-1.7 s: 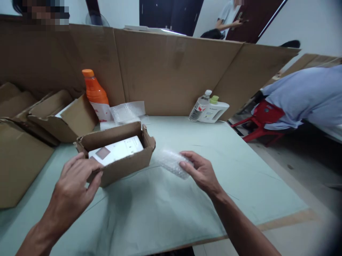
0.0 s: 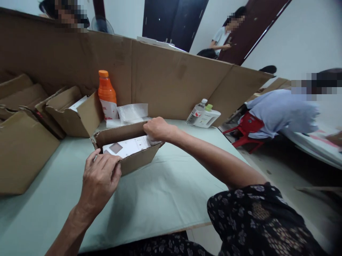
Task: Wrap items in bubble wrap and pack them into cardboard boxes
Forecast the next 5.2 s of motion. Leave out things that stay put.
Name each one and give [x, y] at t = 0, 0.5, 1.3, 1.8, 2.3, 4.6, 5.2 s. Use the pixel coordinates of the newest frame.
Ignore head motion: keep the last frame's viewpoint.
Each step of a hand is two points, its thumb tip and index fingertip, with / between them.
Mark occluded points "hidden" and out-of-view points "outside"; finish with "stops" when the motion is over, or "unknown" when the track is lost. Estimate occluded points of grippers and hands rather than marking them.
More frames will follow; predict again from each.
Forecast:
open cardboard box with white carton: [127, 149] [127, 149] [128, 149] [127, 143] [133, 144] [228, 130] [228, 130]
rolled bubble wrap: [154, 140] [151, 140] [151, 139] [151, 135] [161, 144] hidden hidden
left hand: [118, 163]/[122, 161] [118, 162]/[122, 161] [111, 166]/[103, 147] [120, 161]/[109, 150] [123, 164]/[112, 151] [167, 184]/[173, 178] [95, 125]/[90, 116]
right hand: [151, 133]/[148, 131] [151, 140]/[150, 138] [160, 128]/[158, 131] [156, 150]/[154, 148] [165, 160]/[162, 156] [214, 147]/[226, 145] [160, 169]/[154, 162]

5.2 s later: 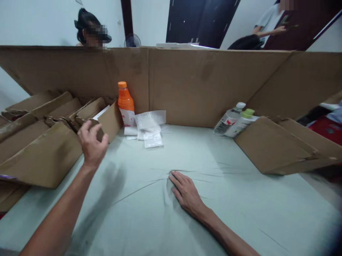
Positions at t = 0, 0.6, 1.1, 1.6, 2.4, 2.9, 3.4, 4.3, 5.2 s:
open cardboard box with white carton: [100, 121] [96, 130] [72, 181] [100, 167] [147, 141] [147, 139] [144, 143] stops
bubble wrap sheet: [151, 119] [151, 119] [151, 119] [151, 119] [151, 119] [154, 114] [191, 166] [158, 197] [155, 197]
left hand: [109, 135]/[105, 127] [90, 136]/[89, 137] [54, 215]/outside [100, 187]/[94, 183] [132, 161]/[128, 157] [132, 162]/[128, 157] [129, 163]/[118, 150] [151, 216]/[155, 201] [148, 219]/[152, 206]
right hand: [174, 188]/[167, 178] [174, 187]/[168, 177] [148, 176]/[145, 163] [142, 183]/[140, 163] [169, 122]/[165, 120] [164, 112]/[162, 112] [190, 162]/[190, 159] [174, 243]/[172, 201] [164, 214]/[161, 210]

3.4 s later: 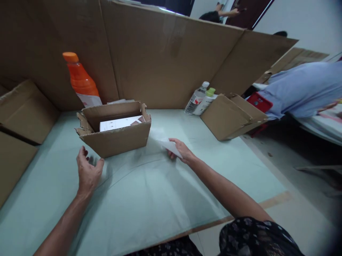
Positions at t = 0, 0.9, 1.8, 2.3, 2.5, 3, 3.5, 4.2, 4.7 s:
open cardboard box with white carton: [115, 130] [115, 130] [115, 130] [115, 130] [115, 130] [115, 130] [115, 130] [121, 128] [52, 144]
bubble wrap sheet: [168, 146] [139, 182] [137, 183] [136, 188] [135, 186] [132, 199] [131, 190] [108, 190] [108, 190]
left hand: [103, 157]/[86, 144] [135, 200]/[137, 185] [132, 204]/[135, 191] [128, 196]/[131, 187] [126, 197]/[122, 185] [130, 196]/[121, 178] [124, 190]/[120, 174] [93, 161]/[83, 147] [56, 173]/[35, 169]
right hand: [166, 142]/[167, 140] [158, 216]/[154, 181] [148, 194]/[144, 191] [146, 202]/[142, 195] [143, 191]/[138, 190] [140, 200]/[136, 186] [138, 187]/[135, 187] [145, 140]/[147, 128] [111, 148]/[106, 139]

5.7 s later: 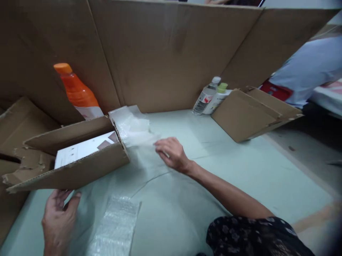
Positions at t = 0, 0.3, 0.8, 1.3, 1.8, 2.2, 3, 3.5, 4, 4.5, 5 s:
open cardboard box with white carton: [72, 156] [78, 154] [80, 157] stops
bubble wrap sheet: [116, 226] [116, 226] [119, 240] [125, 255] outside outside [160, 203] [158, 194] [156, 189] [163, 198] [165, 199]
bubble wrap sheet: [142, 139] [153, 179] [154, 178] [158, 204] [158, 204] [158, 204] [158, 204] [158, 204] [153, 180] [164, 191] [165, 189]
left hand: [81, 192]/[65, 184] [86, 190]/[71, 182] [106, 227]/[96, 211] [113, 240]/[108, 233] [133, 238]/[129, 221] [140, 239]/[139, 231] [158, 237]/[154, 219] [144, 212]/[144, 201] [145, 198]/[139, 182] [149, 224]/[155, 198] [157, 219]/[164, 211]
right hand: [157, 150]/[154, 151] [166, 212]/[164, 205] [162, 199]/[160, 198] [150, 232]/[143, 196] [151, 206]/[147, 206] [159, 235]/[150, 238] [151, 163]/[148, 159] [162, 173]/[156, 172] [164, 206]/[162, 202] [163, 206]/[163, 208] [174, 208]/[169, 202]

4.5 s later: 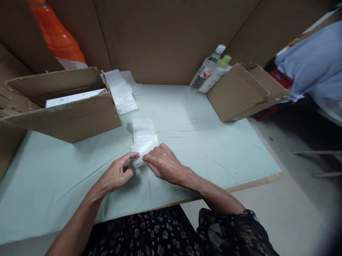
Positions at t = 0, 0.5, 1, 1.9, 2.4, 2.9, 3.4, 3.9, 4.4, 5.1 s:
bubble wrap sheet: [145, 149] [146, 152] [149, 154] [147, 155] [147, 163] [146, 150] [141, 163] [141, 164] [129, 161] [23, 69]
bubble wrap sheet: [144, 137] [146, 139] [153, 143] [151, 146] [150, 156] [148, 150] [142, 169] [134, 169] [99, 167] outside
left hand: [132, 171]/[140, 155] [140, 170]/[147, 166] [140, 169]/[144, 168] [143, 165]/[147, 160] [141, 170]/[145, 163] [135, 159]/[126, 148] [141, 169]/[139, 157] [139, 171]/[141, 167] [123, 171]/[129, 170] [42, 119]/[3, 99]
right hand: [146, 160]/[146, 162] [155, 164]/[152, 160] [155, 162]/[153, 160] [158, 162]/[154, 155] [154, 167]/[149, 160] [150, 157]/[146, 149] [142, 178]/[140, 148] [141, 169]/[139, 149] [130, 166]/[128, 153] [19, 64]/[38, 66]

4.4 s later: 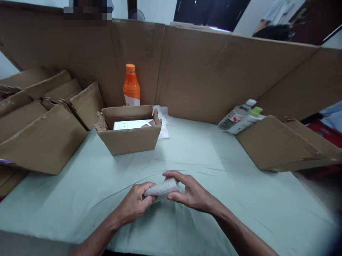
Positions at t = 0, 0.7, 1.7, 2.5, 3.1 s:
bubble wrap sheet: [161, 188] [121, 107] hidden [106, 123] hidden
bubble wrap sheet: [161, 188] [121, 107] hidden [106, 123] hidden
left hand: [154, 198]/[158, 198] [113, 136]/[102, 121] [105, 139]/[96, 124] [109, 139]/[95, 125] [109, 138]/[96, 126]
right hand: [166, 194]/[163, 180] [122, 105]/[129, 106] [102, 121]/[103, 119] [103, 124]/[105, 126] [104, 122]/[107, 122]

